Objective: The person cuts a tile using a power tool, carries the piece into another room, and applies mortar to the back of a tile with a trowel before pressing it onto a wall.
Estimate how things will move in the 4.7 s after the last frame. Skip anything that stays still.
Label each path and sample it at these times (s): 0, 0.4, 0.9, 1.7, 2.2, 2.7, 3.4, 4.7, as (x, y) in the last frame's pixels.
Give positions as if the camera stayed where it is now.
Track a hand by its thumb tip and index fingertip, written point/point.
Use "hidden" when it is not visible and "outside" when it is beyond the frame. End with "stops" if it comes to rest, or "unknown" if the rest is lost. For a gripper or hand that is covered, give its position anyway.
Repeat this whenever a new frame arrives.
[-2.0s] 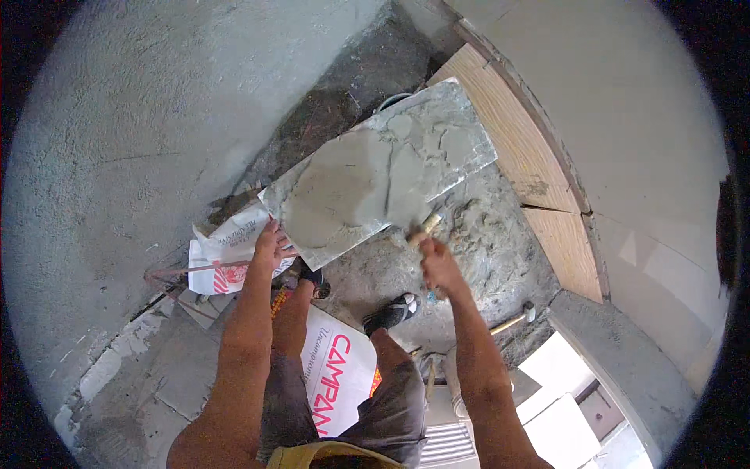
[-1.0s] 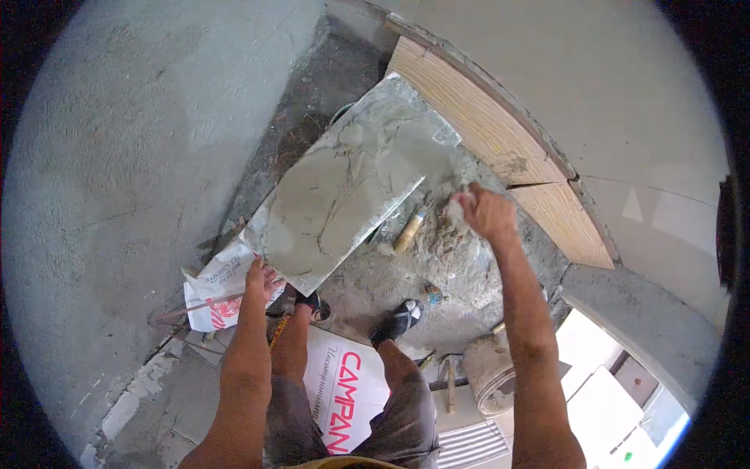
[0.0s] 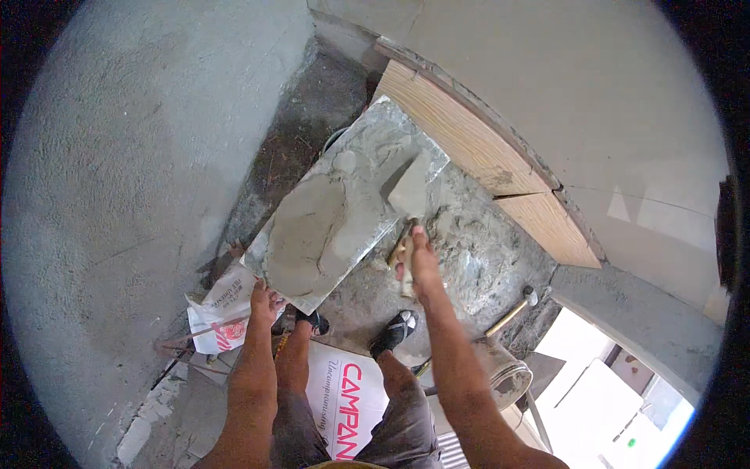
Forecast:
pointed trowel with wooden handle: (411, 209) (375, 159) (414, 171) (420, 140) (412, 189) (403, 201) (352, 223) (423, 258)
left hand: (260, 278)/(266, 277) (267, 283)/(273, 283) (278, 289)/(275, 281) (265, 282)/(260, 274) (266, 282)/(262, 275) (266, 281)/(263, 276) (274, 286)/(267, 277) (264, 280)/(259, 274)
right hand: (416, 222)/(402, 239) (383, 168)/(359, 181) (429, 192)/(440, 198) (438, 147)/(450, 146) (422, 214)/(434, 218) (411, 216)/(403, 236) (358, 242)/(354, 261) (437, 275)/(436, 281)

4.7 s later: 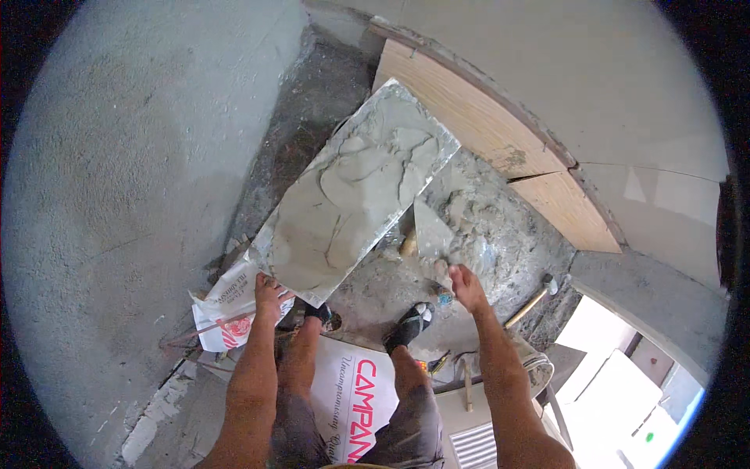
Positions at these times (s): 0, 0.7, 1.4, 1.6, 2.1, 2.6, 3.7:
large rectangular beige tile: (354, 188) (352, 191) (357, 188) (354, 187) (352, 191) (332, 226) hidden
pointed trowel with wooden handle: (438, 246) (374, 263) (495, 240) (497, 279) hidden hidden hidden
left hand: (274, 273)/(269, 268) (269, 268)/(267, 264) (268, 267)/(266, 266) (254, 265)/(255, 262) (263, 272)/(254, 262) (228, 314)/(216, 290) unknown
right hand: (453, 264)/(453, 271) (392, 286)/(397, 287) (500, 249)/(499, 258) (487, 288)/(485, 296) (473, 158)/(462, 156) (487, 175)/(479, 169) unknown

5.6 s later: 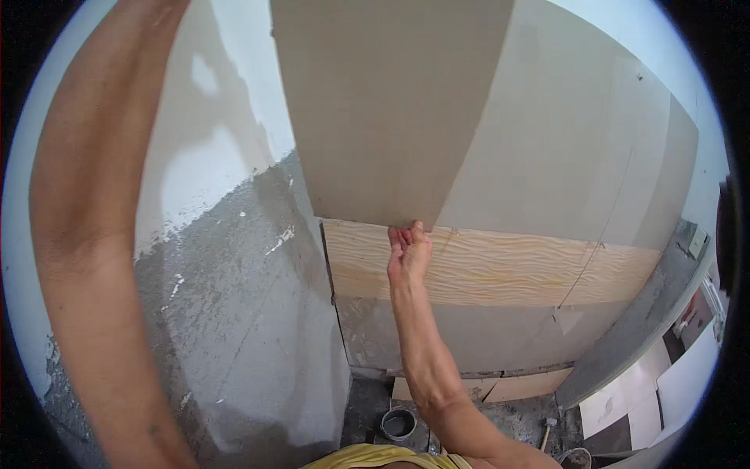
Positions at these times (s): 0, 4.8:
large rectangular beige tile: (381, 88) (364, 117)
right hand: (420, 222)/(415, 228) outside

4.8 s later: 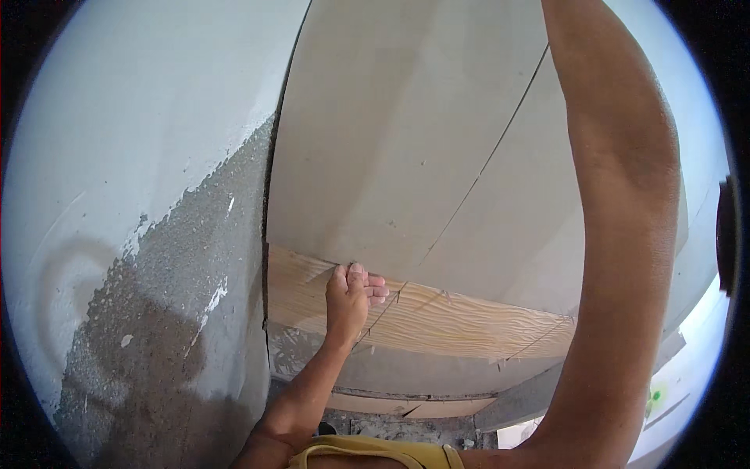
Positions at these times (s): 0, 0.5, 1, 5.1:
large rectangular beige tile: (381, 106) (386, 113) (396, 110) (382, 128)
left hand: (357, 265)/(365, 273) (354, 265)/(364, 276) (356, 264)/(364, 276) (409, 267)/(400, 204)

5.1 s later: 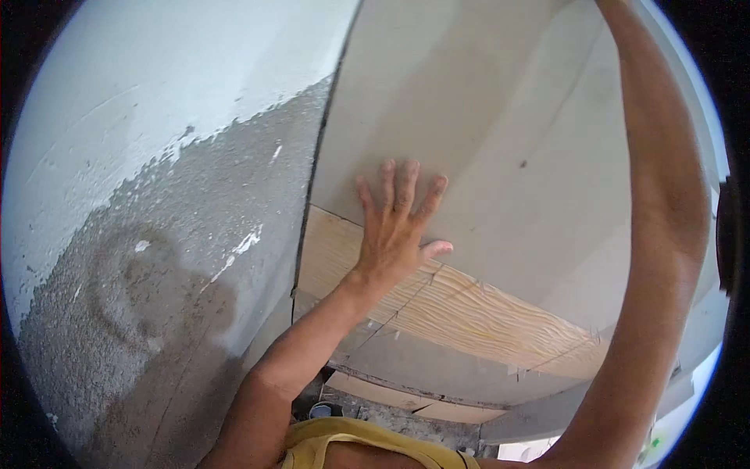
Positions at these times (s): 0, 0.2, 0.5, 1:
large rectangular beige tile: (434, 106) (445, 107) (472, 94) (485, 135)
left hand: (447, 250)/(445, 180) (462, 232)/(475, 160) (494, 205)/(520, 142) (495, 135)/(510, 95)

